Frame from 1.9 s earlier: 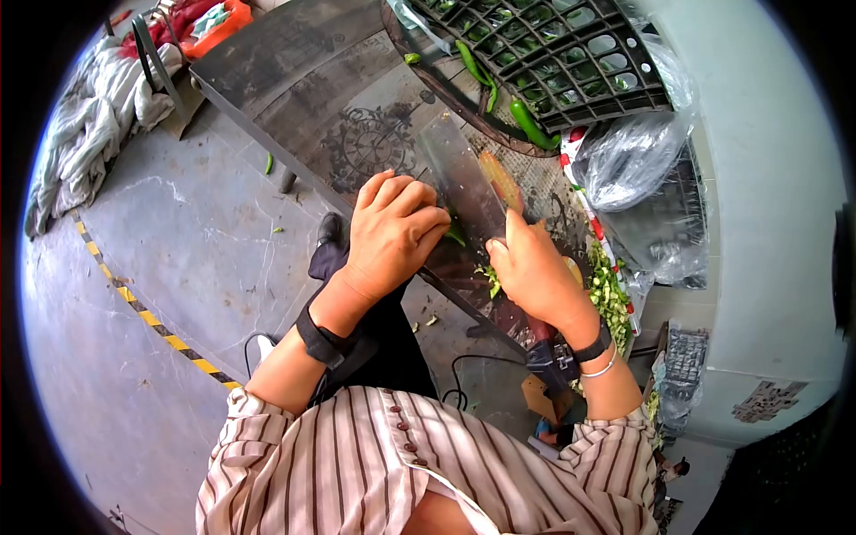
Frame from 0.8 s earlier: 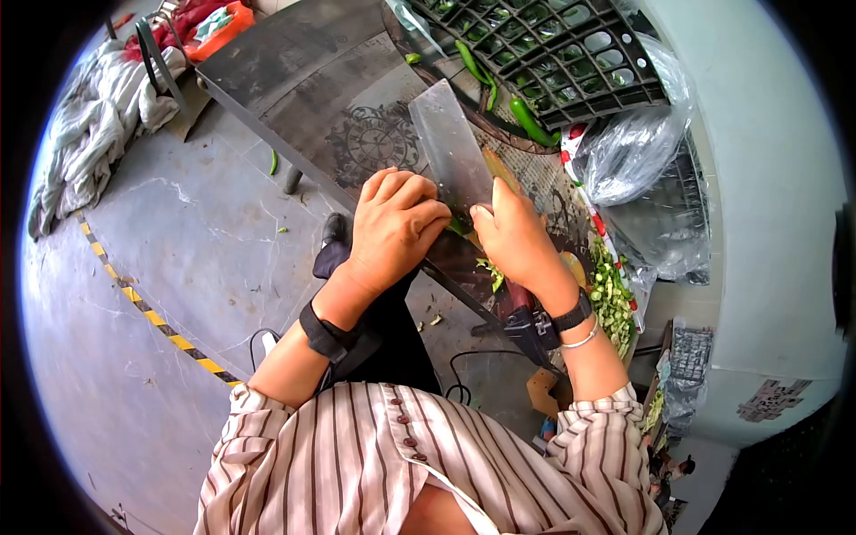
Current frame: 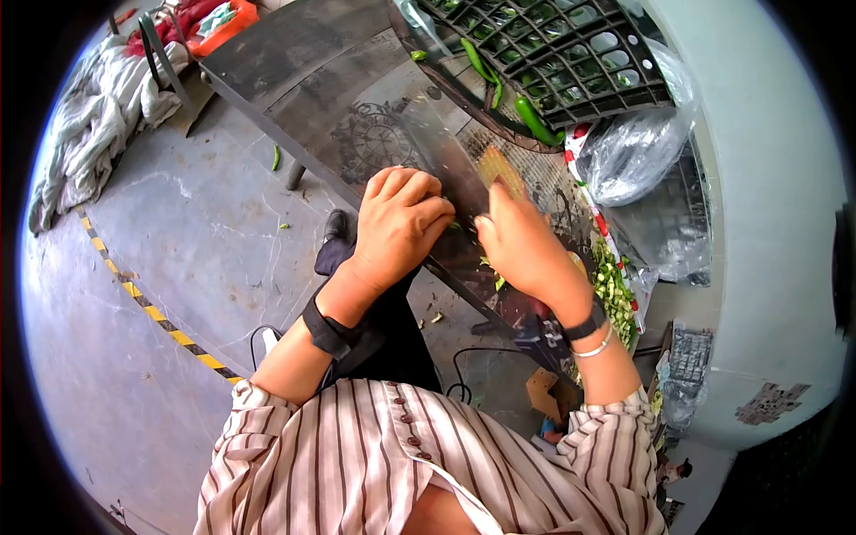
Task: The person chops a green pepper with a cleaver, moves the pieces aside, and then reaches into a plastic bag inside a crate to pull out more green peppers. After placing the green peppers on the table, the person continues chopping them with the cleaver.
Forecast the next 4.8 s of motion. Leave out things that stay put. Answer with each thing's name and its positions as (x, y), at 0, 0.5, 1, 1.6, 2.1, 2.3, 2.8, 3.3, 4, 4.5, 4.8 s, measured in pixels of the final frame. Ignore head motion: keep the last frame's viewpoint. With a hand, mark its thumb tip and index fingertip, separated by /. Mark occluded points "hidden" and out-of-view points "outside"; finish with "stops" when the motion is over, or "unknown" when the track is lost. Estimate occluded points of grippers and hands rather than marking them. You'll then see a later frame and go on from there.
cleaver with red-brown handle: (447, 167) (452, 145) (459, 147) (431, 143) (442, 157) (438, 166) (419, 144) (427, 163) (427, 150) (406, 159) (483, 146)
sliced green pepper: (453, 223) (446, 221) (451, 218) (445, 218) (443, 216) (444, 221) (438, 214) (429, 214) (429, 212) (449, 213) (460, 213)
left hand: (446, 217)/(445, 210) (433, 222)/(446, 199) (432, 213)/(434, 203) (430, 216)/(428, 211) (431, 212)/(428, 208) (428, 215)/(426, 207) (423, 213)/(419, 206) stops
right hand: (479, 214)/(494, 209) (473, 196)/(487, 190) (488, 215)/(502, 209) (464, 205)/(480, 197) (479, 216)/(492, 210) (476, 220)/(491, 213) (460, 199)/(473, 192) (467, 220)/(480, 213) (467, 202)/(481, 194) (455, 211)/(465, 199) (498, 202)/(504, 201)

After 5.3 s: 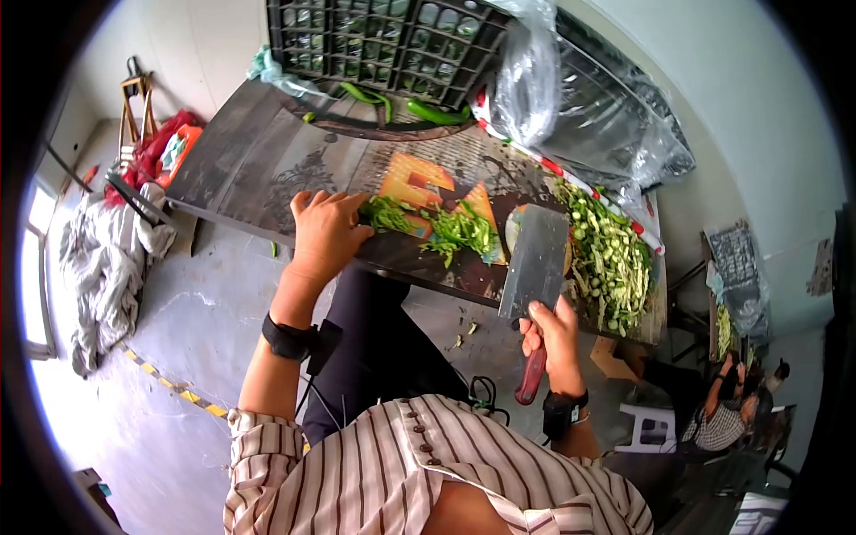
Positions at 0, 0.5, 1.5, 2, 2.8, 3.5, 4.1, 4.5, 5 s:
cleaver with red-brown handle: (535, 263) (519, 283) (464, 264) (476, 253) (521, 259) (567, 204) (508, 235) (470, 227) (444, 228)
sliced green pepper: (425, 223) (458, 231) (460, 217) (477, 222) (525, 226) (438, 199) (438, 205) (434, 231) (439, 193)
left hand: (366, 223)/(367, 195) (432, 227)/(442, 199) (453, 238)/(447, 211) (433, 230)/(425, 192) (388, 210)/(388, 185) (388, 212)/(387, 189) (420, 229)/(431, 218) (418, 233)/(424, 222) (419, 235)/(420, 228)
right hand: (534, 299)/(533, 296) (518, 315)/(514, 309) (466, 287)/(461, 280) (479, 284)/(474, 279) (526, 287)/(519, 283) (575, 241)/(571, 235) (520, 274)/(516, 268) (494, 272)/(506, 265) (480, 268)/(488, 258)

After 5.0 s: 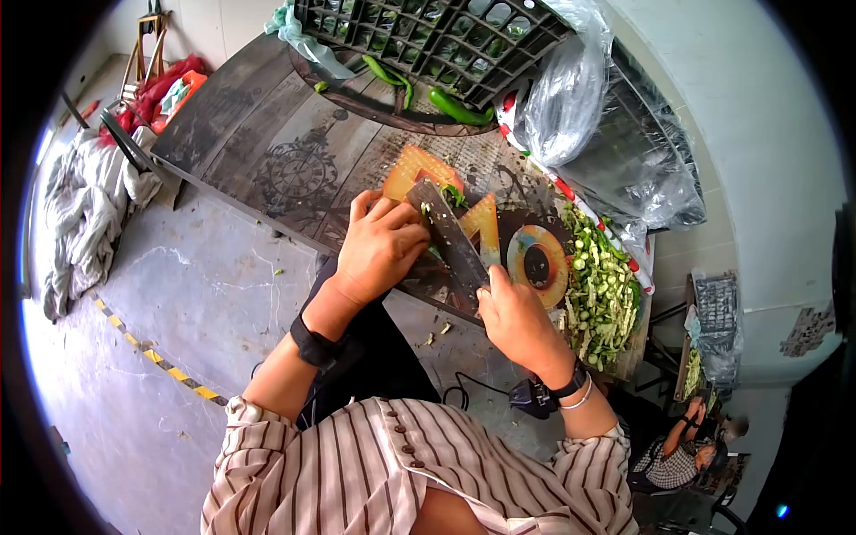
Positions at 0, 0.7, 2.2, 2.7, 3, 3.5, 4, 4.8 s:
cleaver with red-brown handle: (449, 241) (509, 228) (454, 268) (474, 269) (508, 265) (528, 185) (460, 233) (453, 212)
sliced green pepper: (451, 201) (451, 208) (450, 224) (479, 233) (510, 226) hidden hidden hidden
left hand: (421, 242)/(423, 235) (428, 236)/(430, 230) (433, 225)/(445, 206) (385, 185)/(389, 165) (368, 180)/(373, 159) (356, 180)/(363, 160) stops
right hand: (480, 290)/(489, 281) (510, 272)/(511, 273) (458, 302)/(450, 301) (481, 305)/(468, 295) (516, 301)/(510, 296) (536, 229)/(523, 216) (466, 267)/(462, 261) (456, 254)/(452, 246)

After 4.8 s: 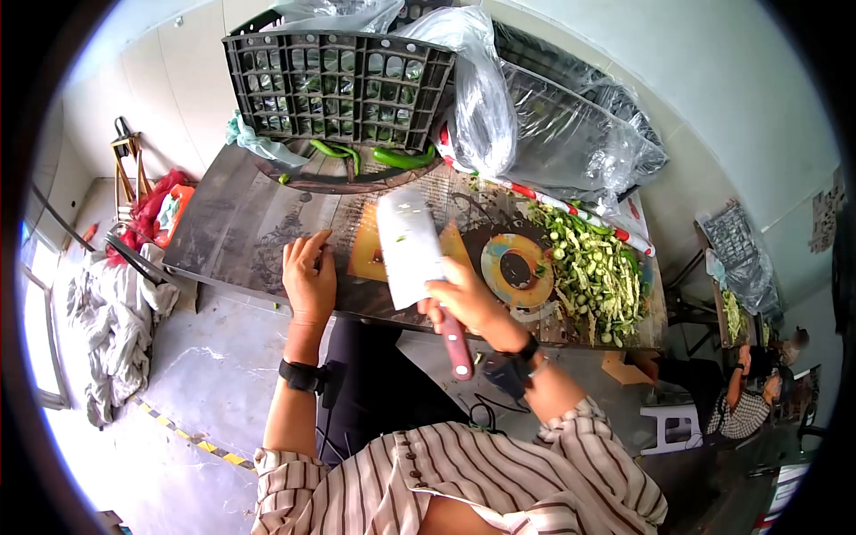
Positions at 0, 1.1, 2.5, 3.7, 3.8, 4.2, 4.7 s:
cleaver with red-brown handle: (411, 247) (516, 271) (531, 279) (441, 234) (425, 232) (402, 232) (393, 230)
slender green pepper: (328, 150) (328, 150) (325, 150) (405, 272) stops
left hand: (323, 245)/(327, 229) (325, 248)/(329, 233) (325, 153)/(331, 145) (401, 284)/(394, 273) stops
right hand: (423, 281)/(421, 277) (523, 302)/(521, 297) (538, 314)/(532, 303) (469, 271)/(479, 264) (457, 266)/(466, 259) (441, 262)/(447, 251) (427, 251)/(434, 241)

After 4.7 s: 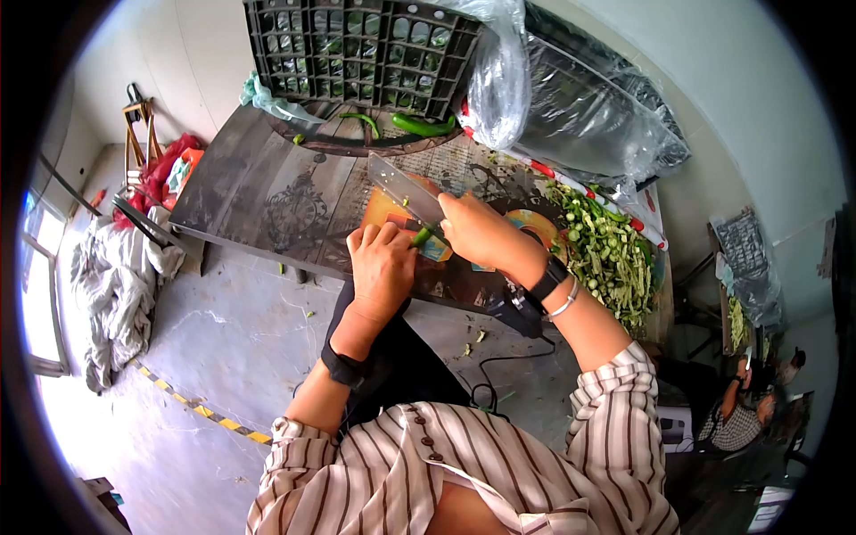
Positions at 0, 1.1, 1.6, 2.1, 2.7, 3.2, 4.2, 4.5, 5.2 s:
cleaver with red-brown handle: (408, 194) (479, 205) (432, 214) (415, 220) (409, 219) (392, 196) (541, 247) (537, 252) (539, 260)
slender green pepper: (420, 237) (438, 253) (437, 254) (431, 250) (427, 247) (431, 247) (447, 252) (449, 230) (427, 239)
left hand: (411, 247)/(413, 241) (424, 253)/(434, 241) (422, 262)/(428, 249) (423, 260)/(428, 249) (423, 261)/(428, 250) (425, 257)/(428, 251) (437, 254)/(434, 243) (436, 233)/(430, 227) (419, 233)/(438, 217)
right hand: (441, 218)/(450, 209) (501, 247)/(501, 247) (472, 251)/(483, 246) (465, 251)/(470, 239) (456, 243)/(467, 234) (430, 226)/(443, 222) (540, 284)/(533, 282) (536, 289)/(530, 285) (537, 297)/(533, 296)

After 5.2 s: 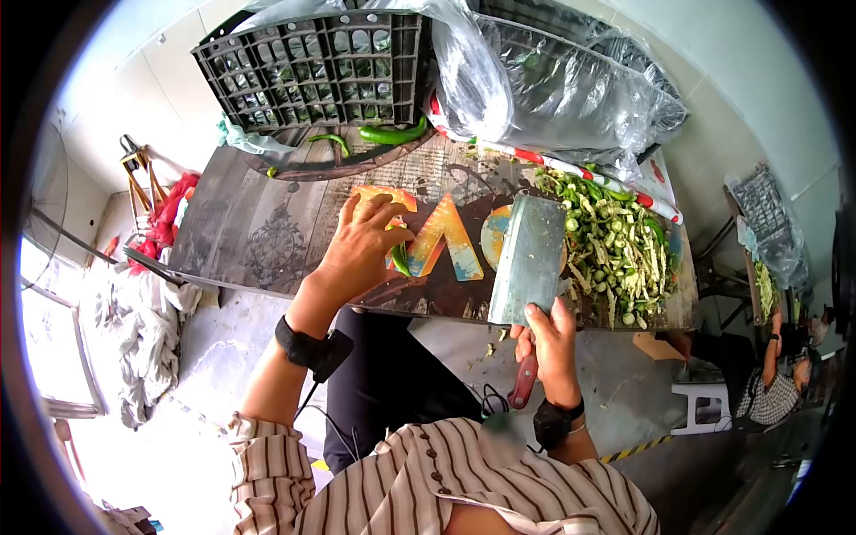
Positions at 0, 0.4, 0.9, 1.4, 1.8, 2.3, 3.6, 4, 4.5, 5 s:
cleaver with red-brown handle: (528, 261) (520, 258) (496, 239) (424, 234) (395, 240) (394, 239) (369, 221) (369, 217) (354, 219) (364, 214)
left hand: (393, 251)/(410, 231) (393, 268)/(392, 251) (381, 267)/(390, 251) (386, 266)/(386, 255) (389, 267)/(385, 259) (387, 267)/(382, 262) (388, 269)/(384, 267) (386, 268)/(383, 266) (386, 270)/(383, 268) (367, 261)/(367, 252)
right hand: (530, 302)/(526, 301) (523, 300)/(519, 299) (508, 285)/(507, 283) (460, 275)/(471, 270) (438, 270)/(449, 261) (439, 265)/(447, 257) (408, 250)/(420, 241) (409, 249)/(421, 240) (392, 248)/(404, 241) (398, 245)/(411, 236)

